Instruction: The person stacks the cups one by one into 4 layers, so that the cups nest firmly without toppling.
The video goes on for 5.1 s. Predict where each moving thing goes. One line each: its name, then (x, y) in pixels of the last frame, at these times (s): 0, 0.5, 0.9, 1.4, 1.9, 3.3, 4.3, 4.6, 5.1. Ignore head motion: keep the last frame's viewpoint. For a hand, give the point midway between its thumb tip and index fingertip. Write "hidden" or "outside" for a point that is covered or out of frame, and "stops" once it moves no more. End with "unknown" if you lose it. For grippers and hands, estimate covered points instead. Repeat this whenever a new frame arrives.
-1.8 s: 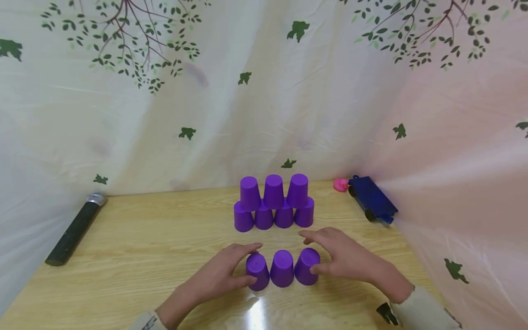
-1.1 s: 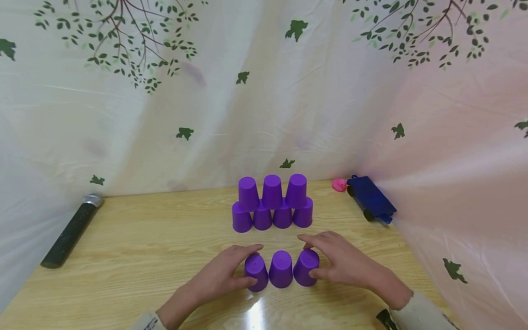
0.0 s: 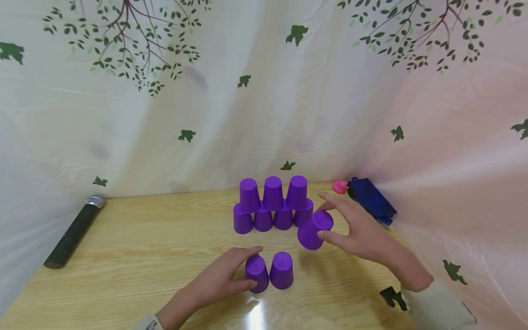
purple plastic cup: (314, 230) (310, 200) (303, 175) (305, 159) (300, 146) (287, 153) (286, 164) stops
right hand: (320, 215) (319, 182) (314, 151) (313, 131) (310, 118) (292, 129) (287, 140) stops

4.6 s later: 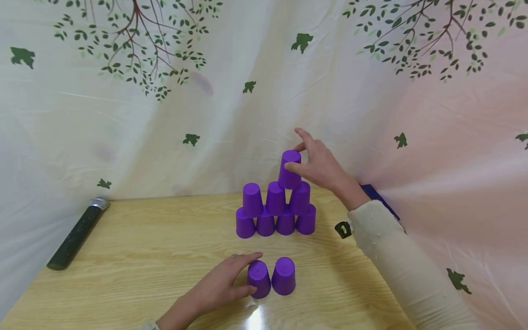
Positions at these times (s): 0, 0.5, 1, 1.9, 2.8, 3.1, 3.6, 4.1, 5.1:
purple plastic cup: (259, 279) (259, 279) (259, 279) (259, 279) (259, 279) (259, 279) (260, 279) (255, 273) (244, 189)

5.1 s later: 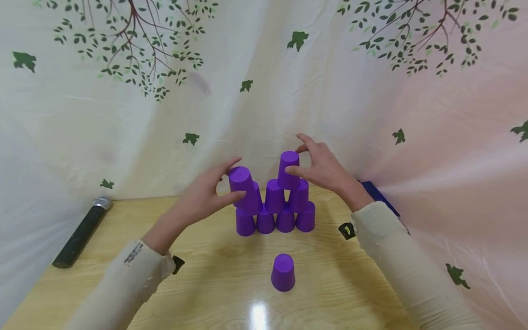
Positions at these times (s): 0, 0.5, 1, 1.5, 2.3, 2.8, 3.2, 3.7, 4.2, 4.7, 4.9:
purple plastic cup: (242, 187) (251, 172) (257, 170) (261, 171) stops
left hand: (244, 177) (251, 160) (259, 158) (263, 159) (264, 161) (264, 161) (264, 161) (265, 160) (263, 162) (249, 169) (241, 176)

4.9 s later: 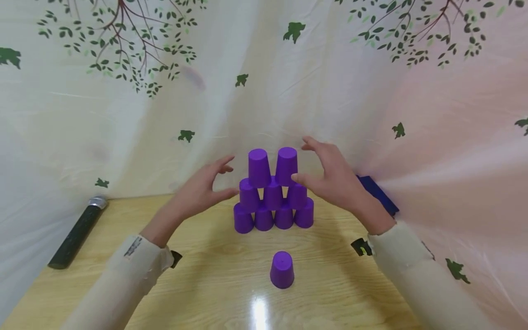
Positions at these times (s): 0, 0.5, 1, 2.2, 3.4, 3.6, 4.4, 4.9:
purple plastic cup: (282, 270) (282, 270) (280, 269) (284, 197) (284, 130) (282, 127) (274, 127) (273, 127)
left hand: (238, 174) (235, 211) (244, 258) (230, 289) (230, 291) stops
right hand: (298, 157) (283, 234) (278, 261) (294, 176) (294, 97) (292, 94) (278, 95) (277, 98)

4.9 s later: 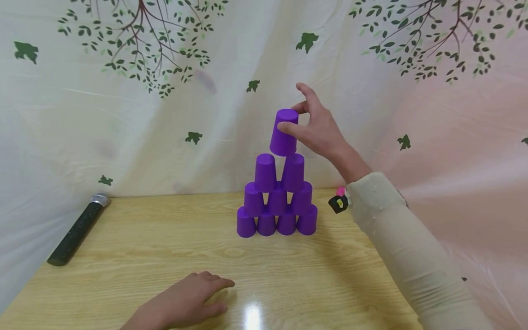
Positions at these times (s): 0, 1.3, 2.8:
right hand: (289, 104) (286, 111) (283, 114)

